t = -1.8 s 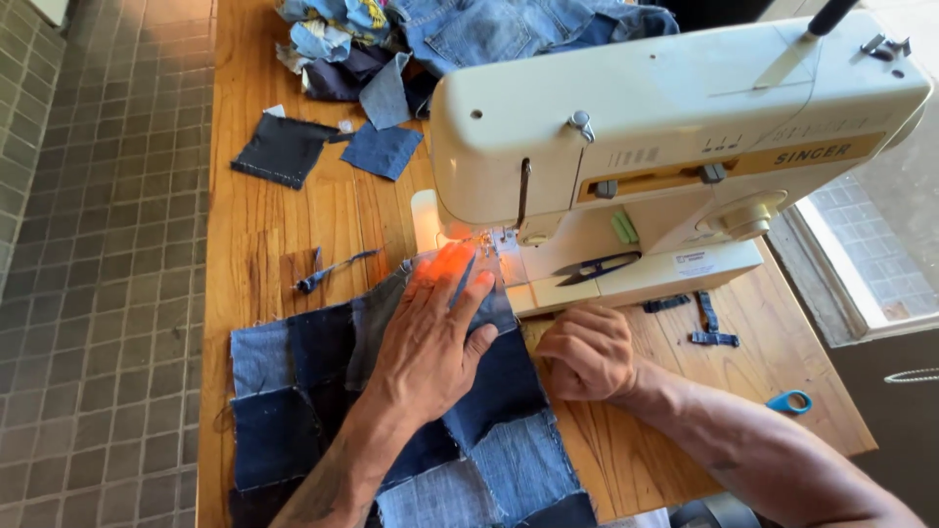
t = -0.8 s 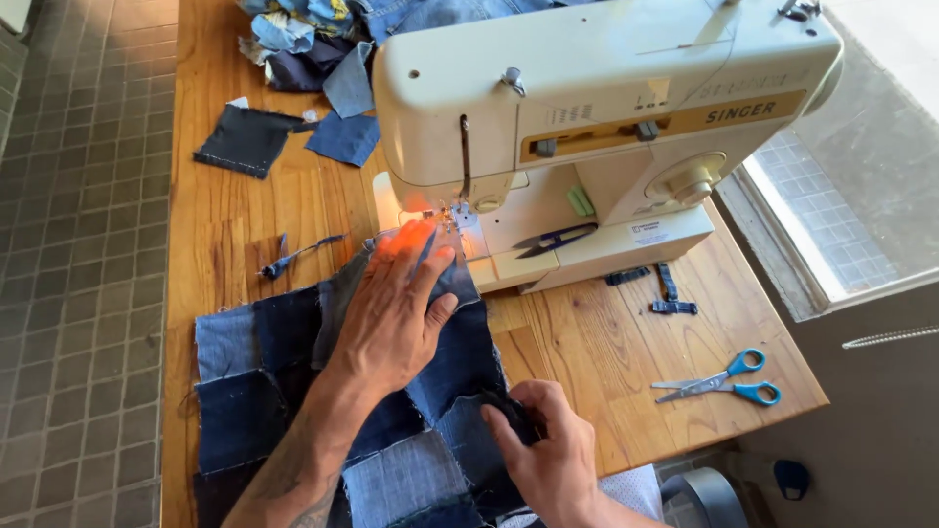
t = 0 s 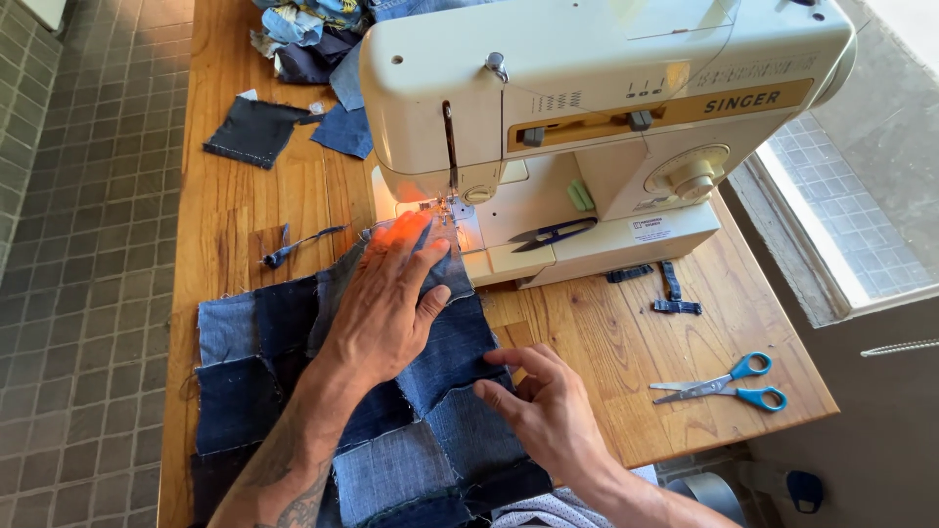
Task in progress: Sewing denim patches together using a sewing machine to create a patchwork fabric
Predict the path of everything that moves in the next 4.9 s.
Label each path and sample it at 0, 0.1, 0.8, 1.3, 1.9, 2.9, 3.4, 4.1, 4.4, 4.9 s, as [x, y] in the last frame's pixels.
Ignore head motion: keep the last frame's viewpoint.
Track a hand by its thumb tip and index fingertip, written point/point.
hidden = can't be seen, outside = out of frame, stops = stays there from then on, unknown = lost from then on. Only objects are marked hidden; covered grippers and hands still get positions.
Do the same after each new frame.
right hand: [477, 387]/[485, 363] [478, 382]/[490, 356] [482, 364]/[494, 364] [481, 366]/[500, 372] [486, 362]/[503, 368] [470, 402]/[469, 401] [465, 371]/[497, 373] [448, 395]/[475, 420] [478, 392]/[480, 351] [481, 394]/[465, 358]

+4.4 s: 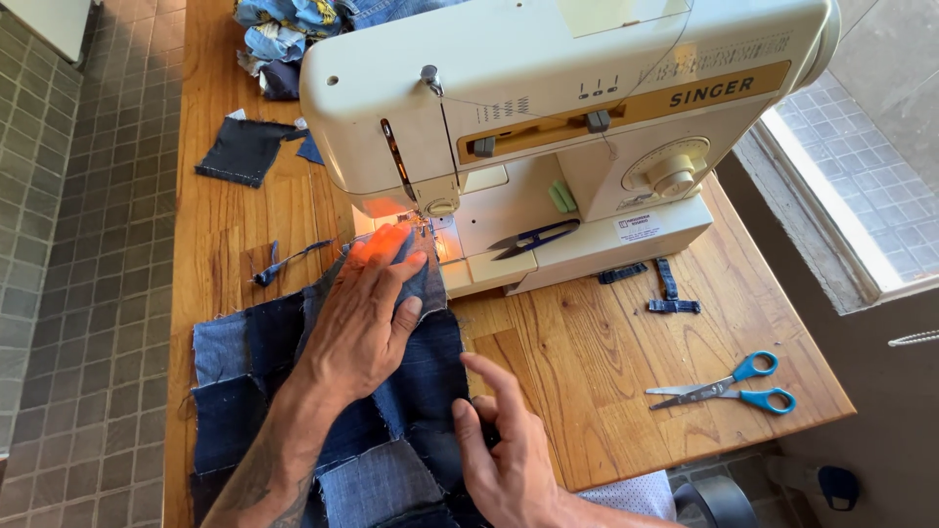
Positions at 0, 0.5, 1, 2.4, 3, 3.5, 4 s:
denim patchwork fabric: [346, 408] [337, 408] [334, 405] [331, 392] [329, 382] [331, 370] [336, 361]
left hand: [417, 299]/[423, 260] [415, 298]/[419, 261] [415, 295]/[420, 254] [419, 279]/[404, 248] [417, 267]/[403, 236] [416, 261]/[400, 228] [416, 249]/[408, 216]
right hand: [460, 405]/[462, 362] [464, 406]/[448, 369] [462, 402]/[451, 356] [464, 376]/[452, 331] [457, 360]/[444, 316] [453, 341]/[440, 301] [452, 326]/[440, 290]

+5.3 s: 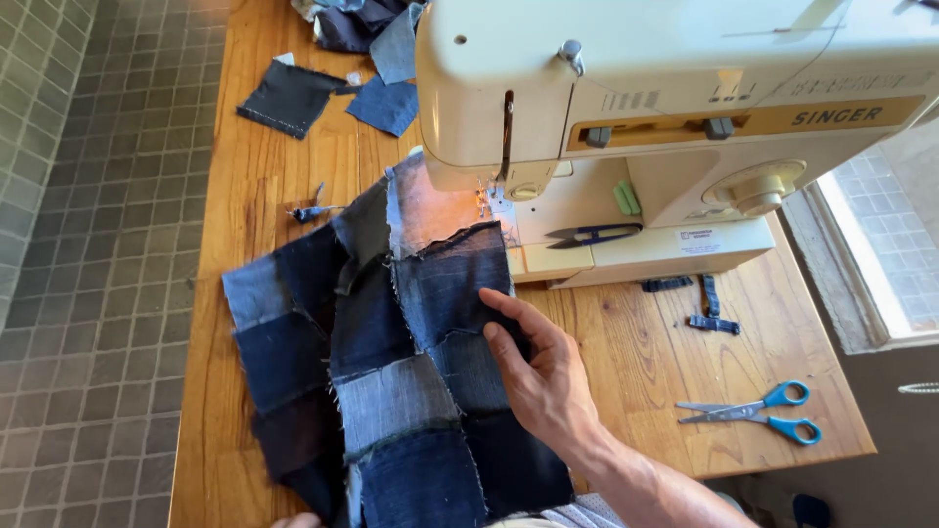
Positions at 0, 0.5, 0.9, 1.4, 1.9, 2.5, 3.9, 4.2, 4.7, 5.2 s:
denim patchwork fabric: [389, 352] [346, 356] [392, 347] [396, 349] [396, 342] [395, 344] [390, 334] stops
right hand: [492, 329]/[481, 294] [490, 254]/[478, 235] [483, 314]/[469, 299] [482, 332]/[466, 315] [480, 338]/[463, 319] [479, 337]/[464, 316] [481, 317]/[469, 290] [481, 314]/[469, 287] [478, 309]/[472, 274] [478, 313]/[492, 287]

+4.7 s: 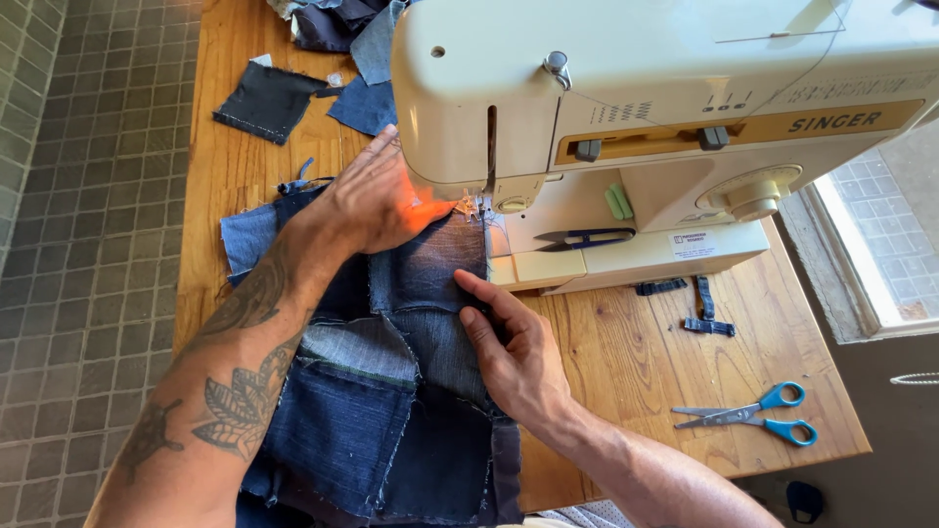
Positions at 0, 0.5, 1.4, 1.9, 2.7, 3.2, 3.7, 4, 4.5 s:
left hand: [450, 214]/[427, 155] [451, 228]/[440, 181] [472, 286]/[466, 288] [474, 292]/[471, 295] [457, 235]/[437, 206] [456, 231]/[440, 202] [452, 222]/[450, 198] [458, 228]/[452, 185] [470, 237]/[446, 165]
right hand: [464, 316]/[457, 280] [463, 320]/[478, 293] [467, 329]/[467, 328] [472, 326]/[467, 330] [470, 314]/[469, 338] [474, 310]/[473, 337] [471, 302]/[468, 330] [477, 296]/[473, 322] [474, 285]/[467, 309]

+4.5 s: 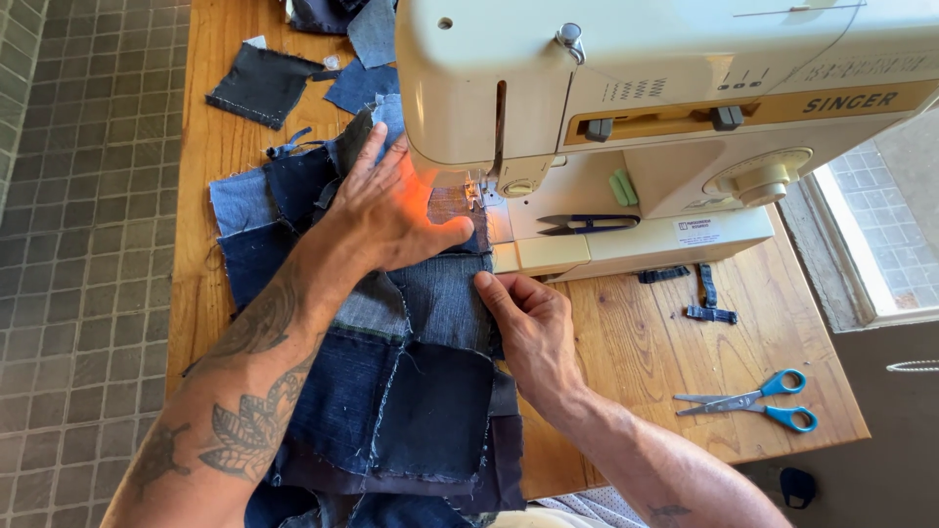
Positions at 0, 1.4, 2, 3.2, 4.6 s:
denim patchwork fabric: [359, 311] [362, 332] [370, 334] [369, 326] [361, 315]
left hand: [474, 225]/[450, 151] [474, 333]/[473, 328] [491, 339]/[491, 336] [467, 213]/[466, 183] [460, 209]/[468, 176]
right hand: [478, 274]/[471, 297] [494, 304]/[499, 315] [500, 321]/[487, 316] [493, 308]/[492, 318] [491, 295]/[489, 311]

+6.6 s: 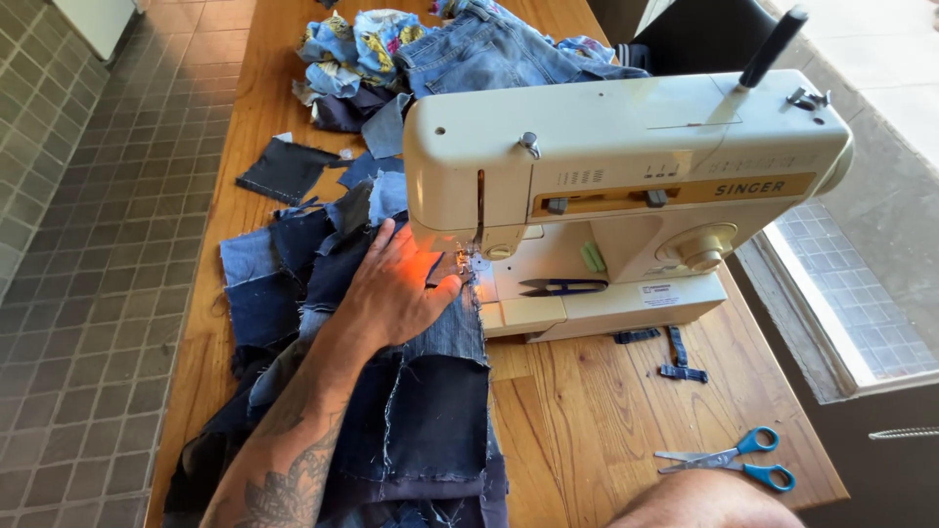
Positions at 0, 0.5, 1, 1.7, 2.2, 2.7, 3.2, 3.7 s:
left hand: [460, 282]/[452, 241] [462, 284]/[457, 245] [467, 282]/[459, 242] [467, 287]/[458, 240] [449, 272]/[445, 248] [451, 265]/[450, 241] [463, 280]/[454, 242] [461, 275]/[456, 237]

